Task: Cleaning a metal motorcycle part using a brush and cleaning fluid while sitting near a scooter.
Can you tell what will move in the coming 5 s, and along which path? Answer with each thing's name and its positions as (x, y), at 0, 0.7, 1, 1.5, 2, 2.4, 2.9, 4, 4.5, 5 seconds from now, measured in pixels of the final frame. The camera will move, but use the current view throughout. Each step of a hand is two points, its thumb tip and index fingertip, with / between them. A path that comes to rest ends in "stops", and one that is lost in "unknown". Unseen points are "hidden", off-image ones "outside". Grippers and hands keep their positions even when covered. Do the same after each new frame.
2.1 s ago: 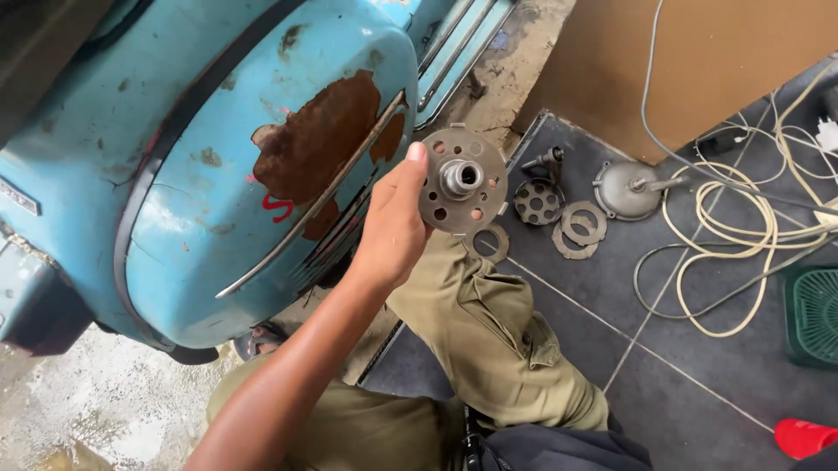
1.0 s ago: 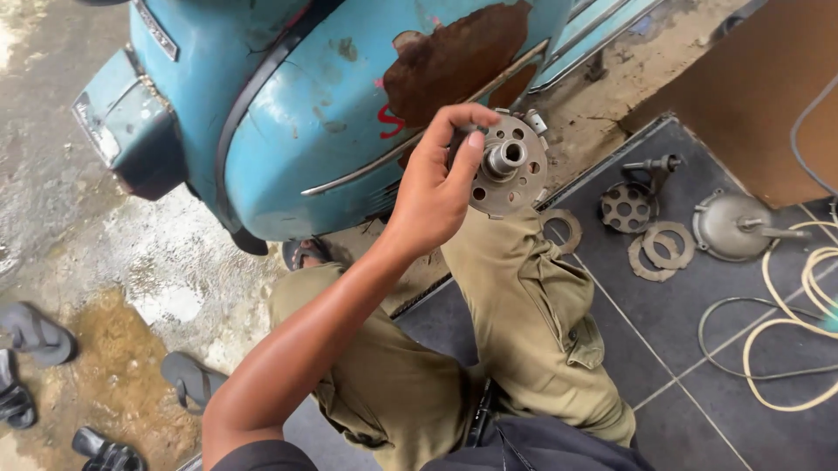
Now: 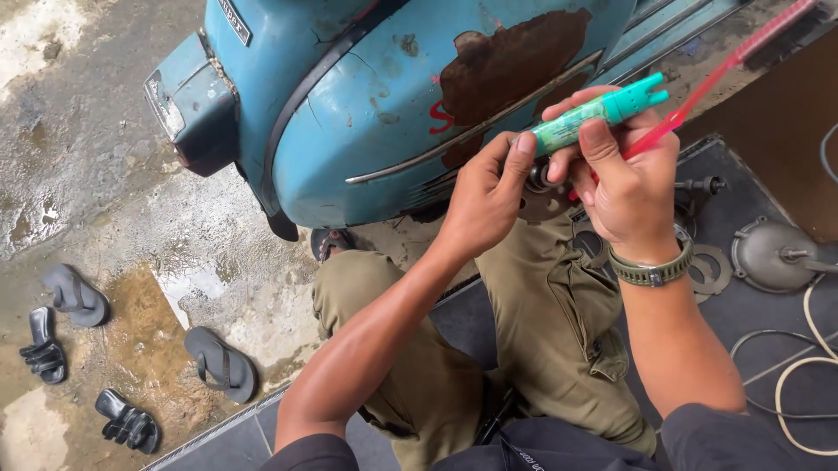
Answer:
round metal clutch plate with hub: (540, 174) (553, 176) (552, 169) (546, 170) (545, 173) (544, 165) (516, 116) (527, 105) (520, 132) (534, 181)
red toothbrush: (700, 94) (699, 98) (682, 95) (688, 91) (700, 92) (693, 98) (648, 193) (570, 348) (692, 197) (718, 126)
green roll-on tube: (600, 115) (610, 109) (606, 107) (599, 101) (604, 107) (616, 106) (586, 172) (474, 321) (624, 159) (603, 129)
small green tube cap: (536, 141) (547, 138) (544, 130) (534, 132) (537, 133) (545, 126) hidden hidden (509, 95) (533, 139)
left hand: (528, 141)/(533, 168) (540, 139)/(537, 169) (536, 132)/(544, 154) (524, 124)/(519, 167) (526, 123)/(526, 168) (530, 127)/(536, 155) (468, 100)/(479, 122) (451, 118)/(471, 120) (493, 90)/(519, 102) (525, 126)/(524, 165)
right hand: (588, 117)/(570, 111) (597, 103)/(597, 104) (600, 104)/(595, 73) (593, 104)/(611, 80) (603, 108)/(624, 70) (628, 93)/(637, 76) (594, 175)/(609, 144) (463, 334)/(476, 309) (625, 164)/(644, 142) (596, 130)/(621, 110)

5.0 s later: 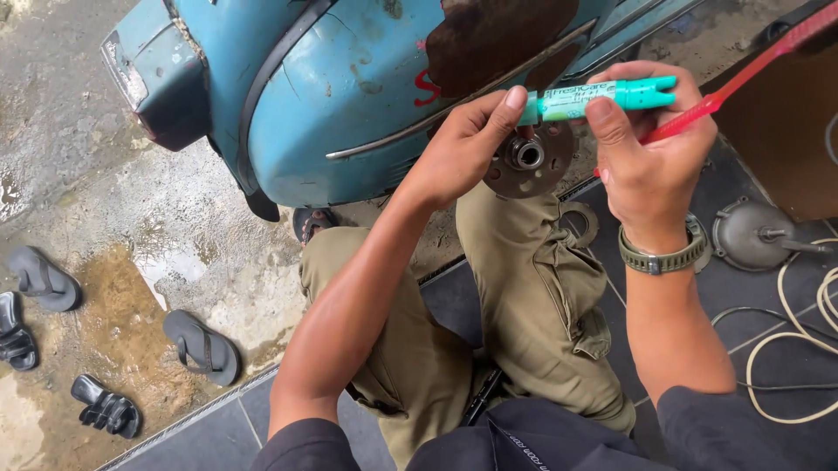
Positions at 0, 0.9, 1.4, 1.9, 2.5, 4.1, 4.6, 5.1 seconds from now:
round metal clutch plate with hub: (528, 154) (544, 153) (547, 154) (550, 150) (544, 142) outside outside (570, 109)
red toothbrush: (724, 94) (725, 71) (728, 77) (768, 86) outside outside hidden hidden
green roll-on tube: (602, 98) (616, 99) (611, 112) (645, 107) outside outside hidden hidden
small green tube cap: (528, 109) (546, 111) (550, 116) (579, 102) outside outside hidden hidden
left hand: (521, 93)/(518, 137) (540, 96)/(537, 143) (547, 107)/(532, 143) (526, 77)/(563, 125) (501, 78)/(545, 109) (810, 79)/outside (806, 78)/outside (543, 101)/(551, 45)
right hand: (596, 98)/(622, 77) (634, 85)/(629, 73) (618, 95)/(624, 118) (675, 88)/(664, 118) outside outside unknown

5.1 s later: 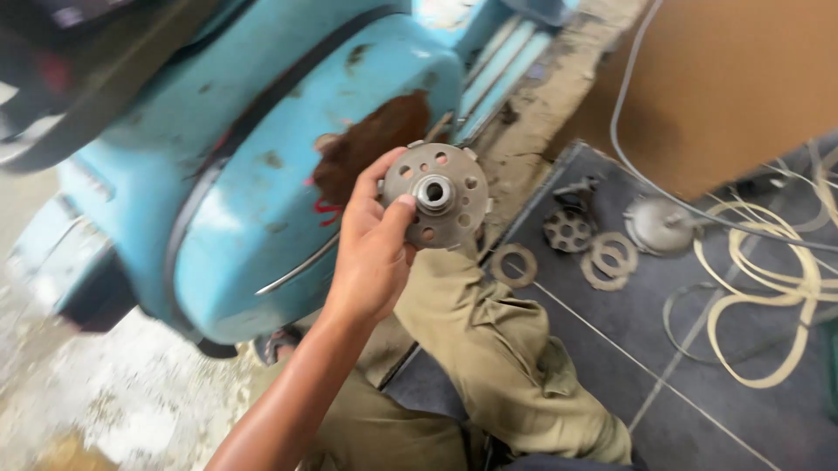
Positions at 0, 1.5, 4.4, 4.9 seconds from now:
round metal clutch plate with hub: (435, 196) (328, 184) hidden (285, 137)
red toothbrush: hidden (359, 131) (317, 449) (339, 448)
left hand: (408, 199)/(402, 152) (277, 175)/(320, 145) unknown
right hand: (775, 254)/(755, 259) (374, 133)/(372, 121) (332, 439)/(327, 419) (350, 425)/(353, 399)

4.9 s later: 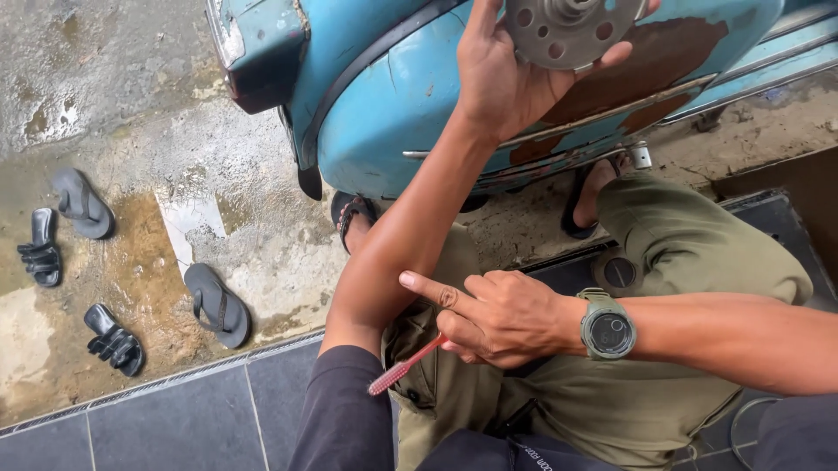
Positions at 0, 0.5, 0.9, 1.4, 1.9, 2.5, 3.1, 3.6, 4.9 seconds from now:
round metal clutch plate with hub: (574, 18) (573, 35) (548, 72) (533, 98) (530, 133) (530, 120) (529, 127) (530, 136) (539, 145)
red toothbrush: (426, 351) (770, 107) outside (615, 59) (616, 66) (608, 67) (608, 64) (584, 90) (599, 86)
left hand: outside outside (495, 15)/(587, 2) (488, 39)/(573, 39) (491, 78)/(570, 69) (491, 76)/(572, 64) (491, 81)/(576, 72) (490, 78)/(581, 95) (509, 87)/(600, 102)
right hand: (445, 338)/(457, 318) (655, 138)/(685, 124) (691, 39)/(762, 10) (637, 75)/(656, 44) (629, 82)/(646, 66) (629, 71)/(651, 64) (628, 63)/(650, 64) (616, 77)/(635, 75) (623, 71)/(648, 71)

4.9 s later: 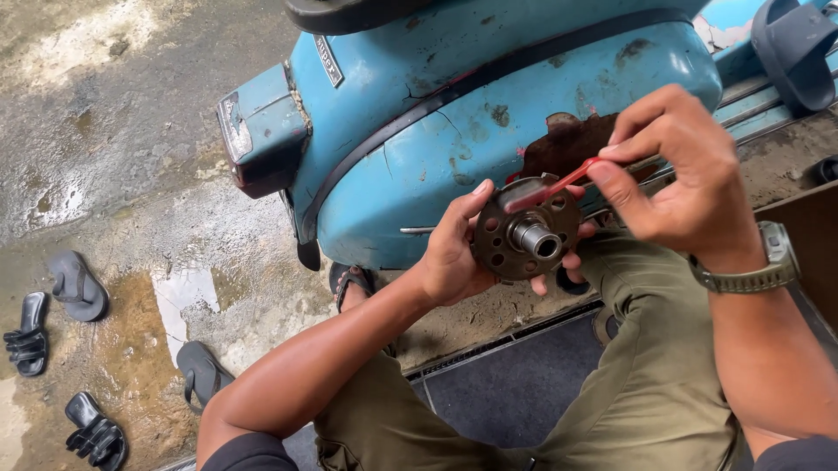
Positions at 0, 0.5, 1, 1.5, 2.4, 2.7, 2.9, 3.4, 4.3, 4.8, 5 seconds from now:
red toothbrush: (574, 177) (558, 194) (575, 176) (700, 129) (706, 133) (693, 110) (605, 131) (570, 167) (561, 188) (570, 179) (574, 176)
left hand: (493, 182)/(576, 188) (496, 185)/(575, 189) (495, 183)/(580, 191) (482, 172)/(571, 184) (482, 170)/(574, 185) (481, 169)/(571, 185) (479, 168)/(571, 184) (481, 168)/(569, 184) (497, 178)/(576, 191) stops
right hand: (593, 164)/(614, 164) (586, 172)/(607, 170) (596, 161)/(619, 160) (609, 142)/(622, 116) (631, 115)/(621, 138) (624, 124)/(622, 112) (623, 145)/(627, 115) (587, 161)/(603, 153) (582, 175)/(609, 170) stops

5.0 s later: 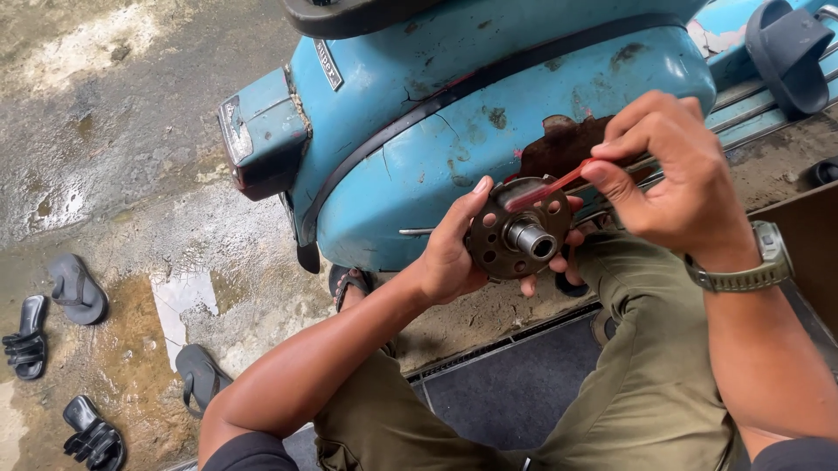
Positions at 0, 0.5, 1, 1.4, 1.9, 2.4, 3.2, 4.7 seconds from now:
red toothbrush: (571, 177) (558, 191) (559, 191) (555, 194) (556, 193) (566, 183) (567, 183) (560, 193)

